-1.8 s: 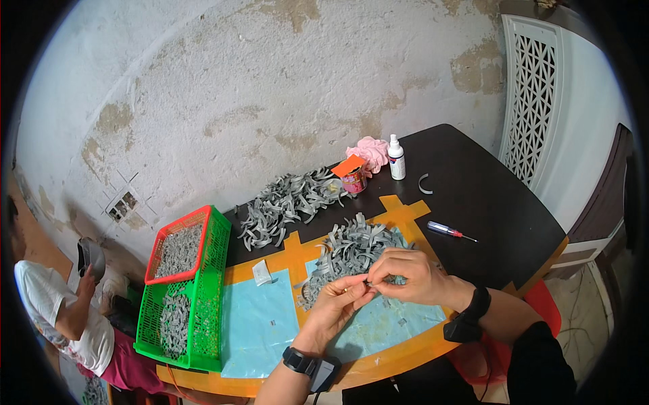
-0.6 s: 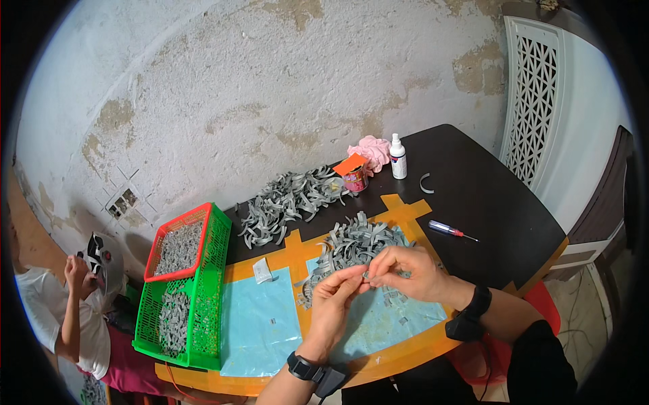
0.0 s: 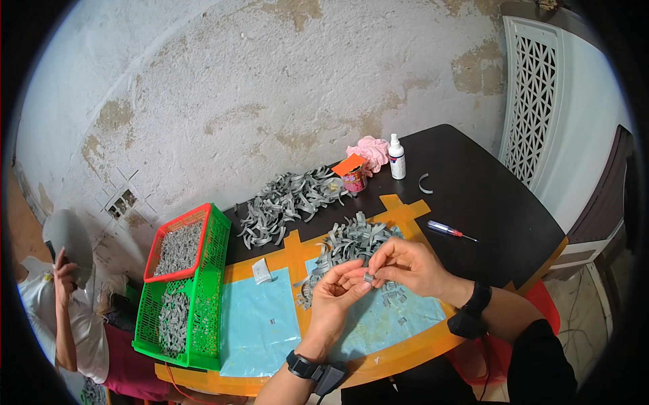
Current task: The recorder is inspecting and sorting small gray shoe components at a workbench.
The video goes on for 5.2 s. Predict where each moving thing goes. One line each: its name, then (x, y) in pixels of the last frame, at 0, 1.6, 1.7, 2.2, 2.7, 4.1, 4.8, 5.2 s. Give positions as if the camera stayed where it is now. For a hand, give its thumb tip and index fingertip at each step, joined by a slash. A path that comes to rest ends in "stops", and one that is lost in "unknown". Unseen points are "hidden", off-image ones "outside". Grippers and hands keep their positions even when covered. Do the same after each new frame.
curved gray strip: (369, 278) (360, 268) (360, 268) (360, 267) (359, 268) (373, 275) (369, 268) (369, 268)

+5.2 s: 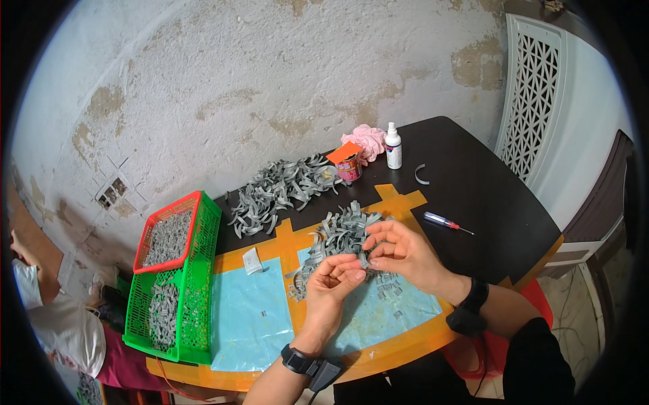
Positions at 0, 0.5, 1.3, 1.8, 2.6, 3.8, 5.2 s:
curved gray strip: (364, 259) (364, 262) (373, 265) (374, 270) (367, 263) (369, 279) (368, 279)
left hand: (361, 273)/(355, 258) (364, 272)/(359, 260) (365, 276)/(357, 255) (360, 271)/(364, 266) (369, 276)/(365, 263) (361, 274)/(371, 273) (357, 279)/(367, 271)
right hand: (376, 263)/(372, 231) (374, 272)/(365, 249) (376, 271)/(373, 266) (385, 263)/(378, 265) (376, 266)/(369, 265) stops

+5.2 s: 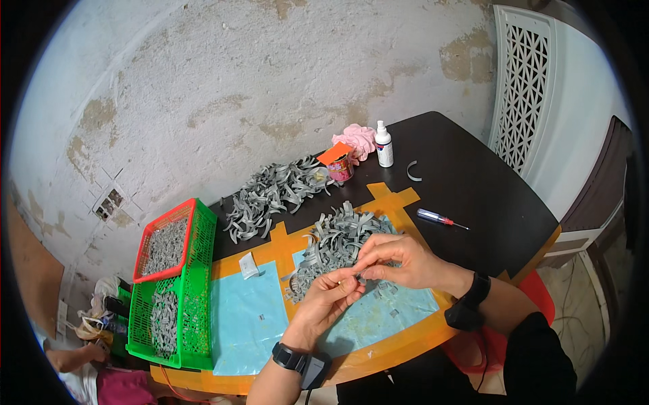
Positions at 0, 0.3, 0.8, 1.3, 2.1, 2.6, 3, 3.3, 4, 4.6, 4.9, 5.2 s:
left hand: (352, 279)/(362, 271) (357, 283)/(366, 279) (364, 277)/(362, 265) (361, 275)/(359, 263) (365, 278)/(358, 270) (366, 280)/(360, 267) (364, 277)/(364, 268) (361, 275)/(365, 271) (355, 273)/(363, 272) (360, 277)/(366, 278) stops
right hand: (370, 274)/(359, 268) (370, 270)/(367, 269) (370, 259)/(364, 263) (370, 259)/(361, 260) (371, 266)/(367, 264) (370, 271)/(366, 264) (375, 264)/(373, 255) (374, 264)/(371, 252) (372, 269)/(365, 255) (371, 270)/(372, 256) (371, 272)/(369, 258) (372, 269)/(376, 260)

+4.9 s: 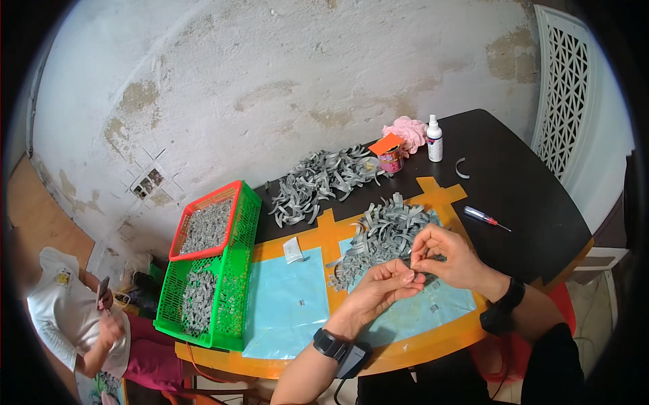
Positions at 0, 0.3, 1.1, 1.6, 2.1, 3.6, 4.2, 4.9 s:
curved gray strip: (414, 273) (412, 270) (413, 268) (413, 256) (413, 256) (413, 253) (409, 252) (410, 259)
left hand: (409, 273)/(411, 274) (408, 273)/(409, 273) (409, 267)/(421, 279) (407, 265)/(417, 282) (409, 260)/(414, 278) (388, 257)/(398, 254) (396, 260)/(398, 249) (400, 263)/(396, 253)
right hand: (417, 265)/(417, 251) (419, 263)/(423, 254) (420, 261)/(421, 251) (421, 265)/(422, 248) (421, 258)/(426, 246) (426, 247)/(430, 231) (424, 254)/(422, 239) (416, 264)/(416, 245)

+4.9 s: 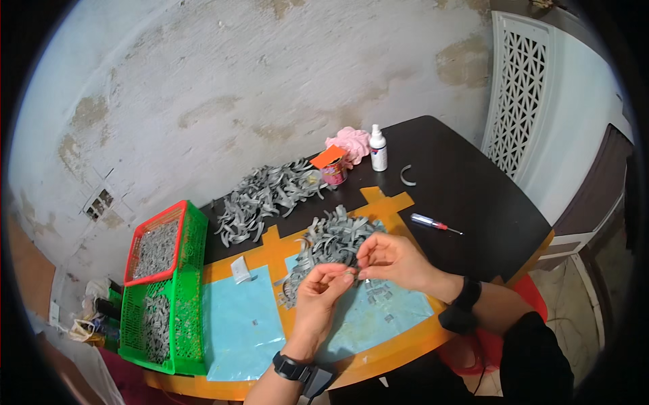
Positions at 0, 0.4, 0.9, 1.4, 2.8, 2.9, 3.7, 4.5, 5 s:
curved gray strip: (358, 272) (449, 174) (365, 261) (366, 262) (365, 266) (365, 266) (359, 269) (366, 287) (367, 291)
small gray clip: hidden hidden (354, 273) (357, 273) (356, 277) (356, 277) (355, 274) (361, 284) (364, 288)
left hand: (348, 277)/(343, 268) (340, 273)/(338, 266) (351, 280)/(348, 272) (353, 279)/(350, 269) (351, 281)/(344, 273) (351, 281)/(344, 273) (353, 280)/(349, 271) (355, 285)/(350, 276) (361, 288)/(354, 280)
right hand: (365, 276)/(363, 258) (433, 183)/(430, 178) (373, 255)/(372, 251) (370, 261)/(371, 253) (369, 267)/(371, 260) (369, 267)/(371, 260) (367, 271)/(369, 265) (379, 284)/(374, 285) (375, 280)/(373, 281)

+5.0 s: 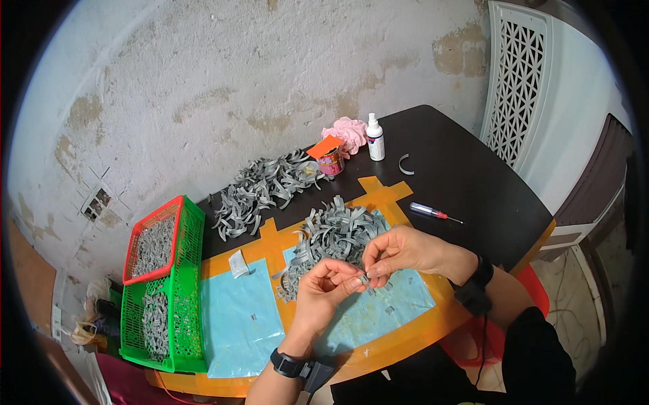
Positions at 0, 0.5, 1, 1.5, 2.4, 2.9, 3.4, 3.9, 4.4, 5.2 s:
curved gray strip: (367, 282) (368, 282) (365, 278) (353, 256) (354, 273) (358, 276) stops
left hand: (360, 280)/(353, 272) (361, 280)/(353, 273) (356, 275)/(347, 272) (354, 272)/(349, 253) (364, 279)/(359, 264) (365, 280)/(357, 270) stops
right hand: (375, 271)/(373, 272) (371, 272)/(369, 271) (372, 271)/(370, 272) (375, 257)/(372, 257) (372, 271)/(368, 270) (370, 275)/(368, 267) (371, 278)/(366, 265) (371, 276)/(365, 258) (366, 277)/(369, 263) (368, 277)/(373, 259)

